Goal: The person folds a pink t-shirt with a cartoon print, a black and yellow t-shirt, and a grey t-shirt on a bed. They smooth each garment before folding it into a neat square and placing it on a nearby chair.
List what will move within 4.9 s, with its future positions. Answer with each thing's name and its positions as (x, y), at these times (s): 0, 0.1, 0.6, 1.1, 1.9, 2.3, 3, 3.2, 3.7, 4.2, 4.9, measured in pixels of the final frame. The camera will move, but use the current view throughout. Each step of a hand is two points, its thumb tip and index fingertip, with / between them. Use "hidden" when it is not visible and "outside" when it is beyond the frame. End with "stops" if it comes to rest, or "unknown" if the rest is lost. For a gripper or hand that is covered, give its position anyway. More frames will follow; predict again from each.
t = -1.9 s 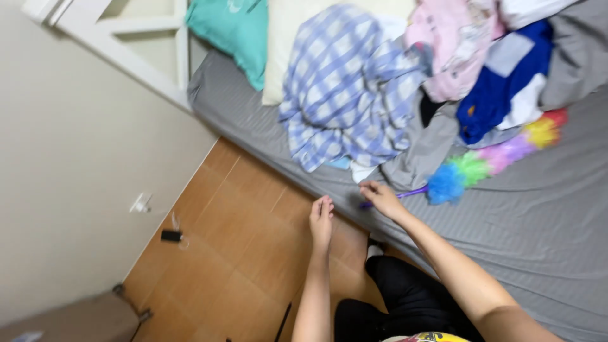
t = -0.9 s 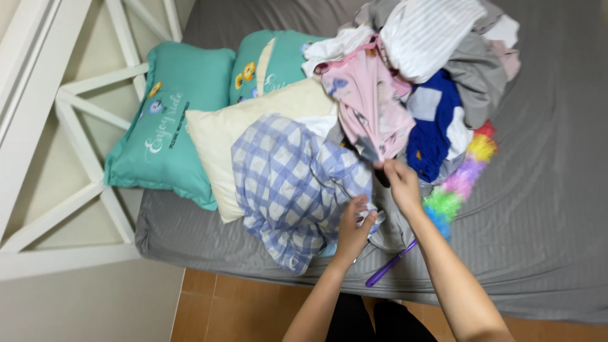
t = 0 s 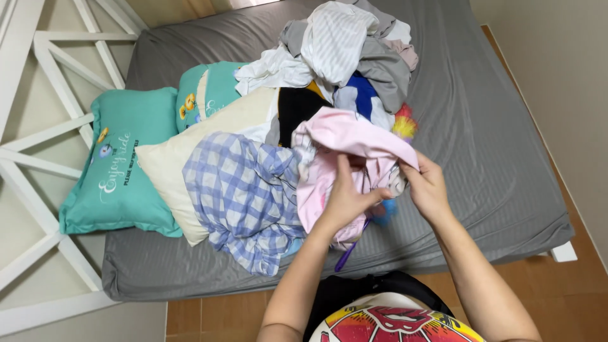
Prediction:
pink cartoon-print t-shirt: (347, 166) (369, 172) (380, 154) (395, 142) (401, 178) (374, 192) (392, 193) (386, 199) (395, 197) (394, 191) (403, 193)
left hand: (383, 184)/(355, 149) (407, 194)/(373, 155) (419, 162)/(370, 131) (393, 148)/(390, 142) (371, 166)/(375, 161) (382, 163)/(386, 154) (414, 175)/(400, 156) (398, 170)/(393, 165) (404, 187)/(406, 170) (391, 161)/(380, 143) (412, 174)/(401, 158)
right hand: (403, 162)/(395, 152) (416, 152)/(407, 142) (412, 154)/(403, 158) (422, 154)/(437, 123) (435, 143)/(448, 128) (408, 176)/(406, 170) (436, 153)/(430, 153) (416, 175)/(416, 157) (430, 167)/(419, 153) (431, 163)/(419, 159) (437, 158)/(422, 156)

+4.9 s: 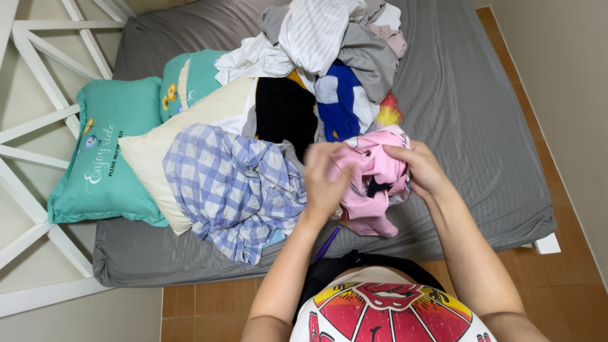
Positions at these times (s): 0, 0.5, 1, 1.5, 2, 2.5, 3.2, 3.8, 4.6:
pink cartoon-print t-shirt: (371, 181) (369, 176) (361, 177) (375, 156) (384, 171) (380, 180) (374, 202) (377, 197) (385, 198)
left hand: (354, 162)/(340, 146) (335, 147)/(332, 142) (332, 147)/(335, 136) (380, 190)/(372, 168) (367, 180)/(356, 142) (348, 164)/(350, 157) (375, 174)/(364, 158) (378, 181)/(359, 158) (366, 164)/(359, 159)
right hand: (387, 146)/(376, 144) (387, 158)/(383, 152) (371, 176)/(369, 149) (413, 126)/(390, 120) (415, 138)/(395, 134) (394, 163)/(383, 146) (379, 166)/(372, 161) (396, 149)/(390, 147) (403, 143)/(395, 149)

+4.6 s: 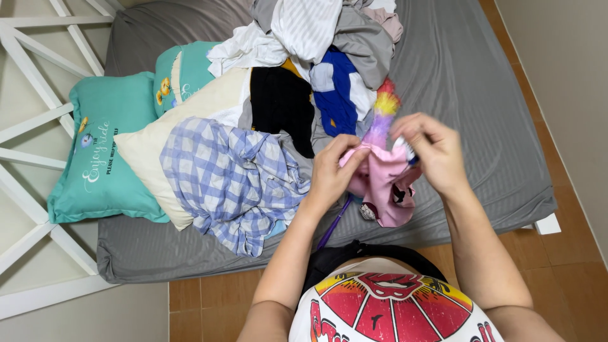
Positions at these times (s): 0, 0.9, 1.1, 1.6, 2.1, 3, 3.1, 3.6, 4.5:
pink cartoon-print t-shirt: (385, 183) (392, 160) (379, 163) (376, 167) (377, 148) (376, 165) (381, 168) (413, 167) (464, 130)
left hand: (365, 150)/(357, 144) (361, 150)/(359, 147) (353, 139)/(358, 138) (349, 167)/(344, 141) (299, 140)/(303, 147) (375, 155)/(384, 155) (368, 143)/(371, 140) (370, 167)/(360, 149) (433, 71)/(424, 70)
right hand: (402, 125)/(394, 132) (432, 113)/(424, 122) (391, 144)/(390, 145) (400, 138)/(395, 144) (446, 96)/(439, 100) (389, 160)/(390, 132) (407, 156)/(399, 136) (494, 133)/(491, 116) (583, 79)/(566, 82)

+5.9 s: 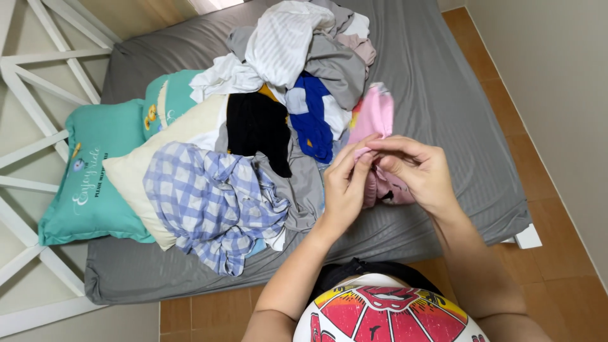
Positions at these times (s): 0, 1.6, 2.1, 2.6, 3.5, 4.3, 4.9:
pink cartoon-print t-shirt: (378, 147) (473, 42) (405, 142) (398, 146) (393, 137) (396, 141) (400, 149)
left hand: (373, 157)/(376, 139) outside (319, 162)/(325, 168) (339, 133)/(343, 134) (380, 119)/(378, 106) (384, 130)/(381, 120) (377, 163)/(376, 150)
right hand: (382, 161)/(375, 144) outside (489, 205)/(485, 202) (479, 172)/(478, 169) (400, 128)/(408, 115) (386, 129)/(387, 116) (381, 170)/(384, 157)

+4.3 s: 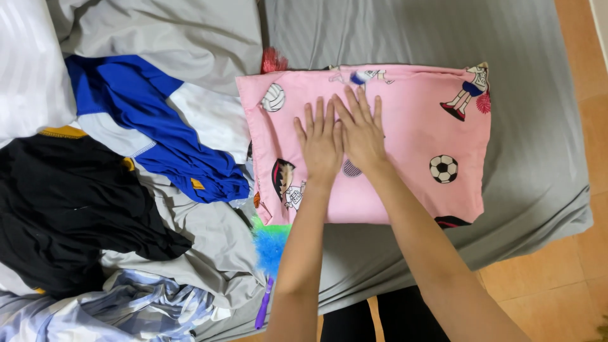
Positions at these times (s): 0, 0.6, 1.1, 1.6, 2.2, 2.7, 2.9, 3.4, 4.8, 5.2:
pink cartoon-print t-shirt: (366, 145) (377, 155) (387, 160) (453, 188) (393, 198) (387, 200) (385, 199) (381, 187) (425, 169) (393, 198)
left hand: (338, 124)/(329, 100) (338, 193)/(331, 169) (306, 208)/(284, 196) (423, 215)/(416, 189) (351, 199)/(342, 177) (339, 189)/(315, 176) (356, 152)/(334, 141) (340, 218)/(323, 216) (306, 193)/(349, 172) (358, 249)/(336, 223)
right hand: (341, 120)/(338, 92) (349, 199)/(349, 175) (464, 210)/(522, 211) (584, 254)/(600, 241) (366, 274)/(358, 256) (348, 295)/(351, 265) (371, 256)/(379, 238) (384, 240)/(389, 216) (433, 232)/(437, 175) (448, 226)/(446, 213)

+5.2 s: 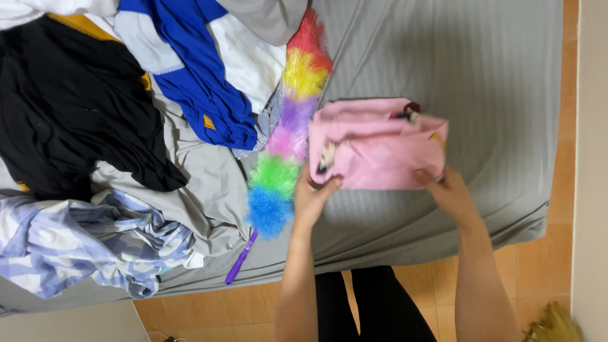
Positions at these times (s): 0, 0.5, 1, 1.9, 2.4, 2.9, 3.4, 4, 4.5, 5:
pink cartoon-print t-shirt: (377, 145) (368, 135) (341, 236) outside outside outside outside outside outside hidden
left hand: (340, 180)/(325, 158) (346, 136)/(313, 124) (310, 229)/(311, 226) outside outside outside outside outside outside outside
right hand: (415, 177)/(415, 170) (401, 132)/(420, 121) (376, 208)/(373, 200) outside outside outside outside outside outside outside

